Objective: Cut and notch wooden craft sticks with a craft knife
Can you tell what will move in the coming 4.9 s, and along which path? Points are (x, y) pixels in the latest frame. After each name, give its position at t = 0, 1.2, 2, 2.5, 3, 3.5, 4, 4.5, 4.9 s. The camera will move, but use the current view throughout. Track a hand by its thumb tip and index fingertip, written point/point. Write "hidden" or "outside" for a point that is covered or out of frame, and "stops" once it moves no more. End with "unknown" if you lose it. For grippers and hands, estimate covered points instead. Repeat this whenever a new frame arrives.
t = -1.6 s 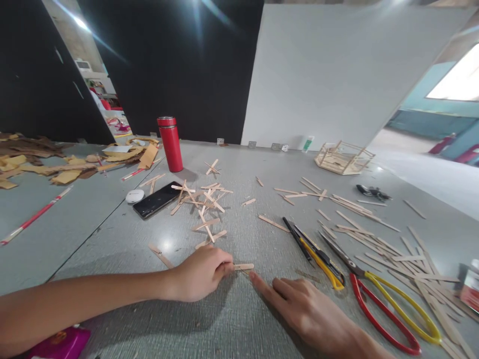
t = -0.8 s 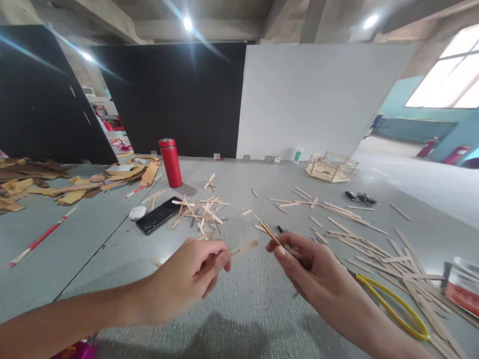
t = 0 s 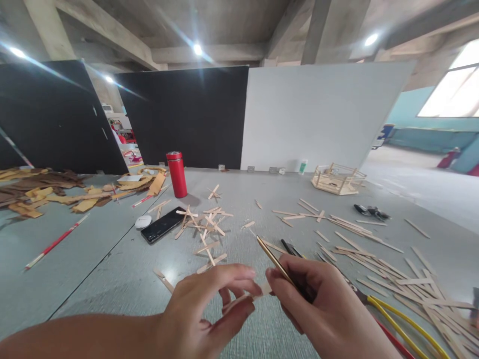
notched wooden craft stick: (247, 297) (259, 299) (243, 298) stops
slim gold craft knife: (281, 268) (287, 272) (255, 312) (253, 312) (250, 310) (259, 315) (255, 304) stops
left hand: (247, 301)/(256, 276) (253, 306)/(253, 327) (235, 296)/(225, 318) (235, 297)/(225, 318) (235, 297)/(221, 316) (232, 298)/(223, 318) (234, 296)/(224, 318) (235, 297)/(224, 316) (236, 296)/(222, 314)
right hand: (265, 269)/(275, 301) (264, 272)/(283, 315) (288, 338)/(256, 303) (289, 341)/(255, 303) (288, 340)/(255, 304) (265, 328)/(247, 304) (277, 312)/(255, 299) (282, 321)/(258, 294) (280, 321)/(257, 295)

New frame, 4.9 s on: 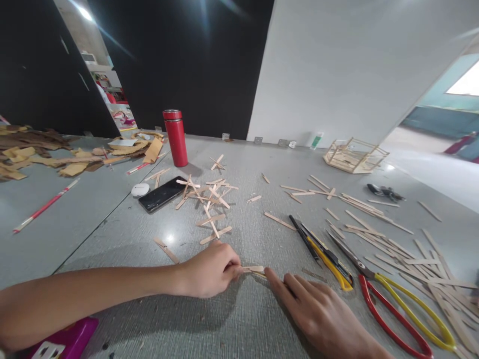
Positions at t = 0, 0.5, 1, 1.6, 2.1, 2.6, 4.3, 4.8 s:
notched wooden craft stick: (251, 269) (251, 270) (251, 270) (252, 269) (252, 270) (252, 267) (271, 237) (269, 243)
slim gold craft knife: (261, 279) (262, 280) (261, 276) (264, 280) (263, 279) (262, 278) (310, 246) (302, 257)
left hand: (243, 269)/(229, 285) (242, 270)/(229, 286) (243, 269)/(233, 288) (241, 269)/(231, 287) (243, 269)/(231, 287) (242, 270)/(230, 285) (259, 247)/(258, 270) (257, 266)/(269, 244)
right hand: (290, 295)/(266, 269) (291, 297)/(267, 272) (289, 284)/(265, 270) (292, 298)/(270, 274) (294, 297)/(268, 272) (296, 302)/(264, 274) (309, 255)/(309, 279) unknown

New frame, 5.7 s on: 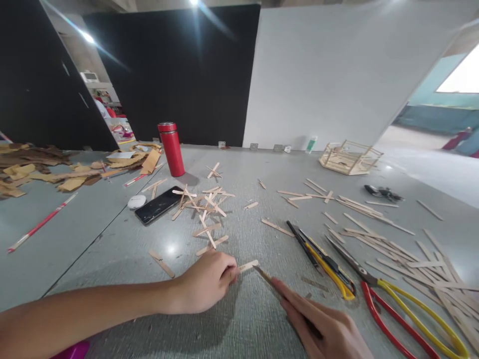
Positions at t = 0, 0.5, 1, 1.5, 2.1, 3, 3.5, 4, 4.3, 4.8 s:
slim gold craft knife: (275, 288) (269, 296) (263, 287) (272, 306) (272, 301) (278, 293) (276, 291) stops
left hand: (236, 272)/(228, 290) (236, 271)/(223, 288) (235, 271)/(223, 288) (235, 271)/(226, 289) (242, 282)/(239, 279) unknown
right hand: (286, 306)/(269, 280) (283, 307)/(263, 281) (279, 303)/(258, 278) (291, 326)/(255, 291) (291, 313)/(257, 285) (293, 297)/(254, 275) (277, 295)/(257, 273) stops

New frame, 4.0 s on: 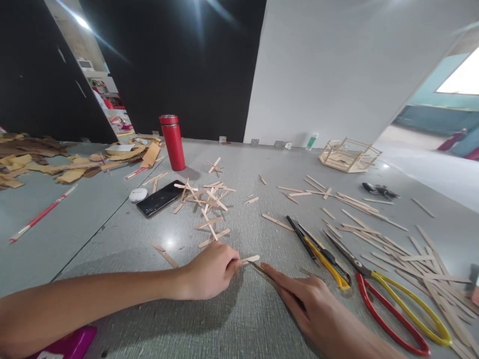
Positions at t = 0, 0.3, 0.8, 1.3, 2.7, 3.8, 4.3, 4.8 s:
notched wooden craft stick: (249, 259) (249, 259) (249, 259) (249, 260) hidden (259, 245) (259, 245) (254, 244)
slim gold craft knife: (275, 282) (276, 282) (275, 282) (267, 276) (265, 270) hidden hidden (261, 268)
right hand: (280, 285)/(259, 263) (281, 286)/(261, 263) (280, 286)/(261, 265) (284, 283)/(255, 266) (274, 285)/(250, 266) unknown

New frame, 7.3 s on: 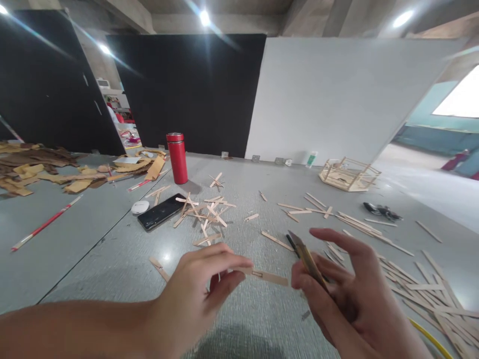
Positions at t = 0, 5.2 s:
notched wooden craft stick: (262, 275) (242, 295)
left hand: (245, 273)/(256, 274) (235, 290)/(222, 300)

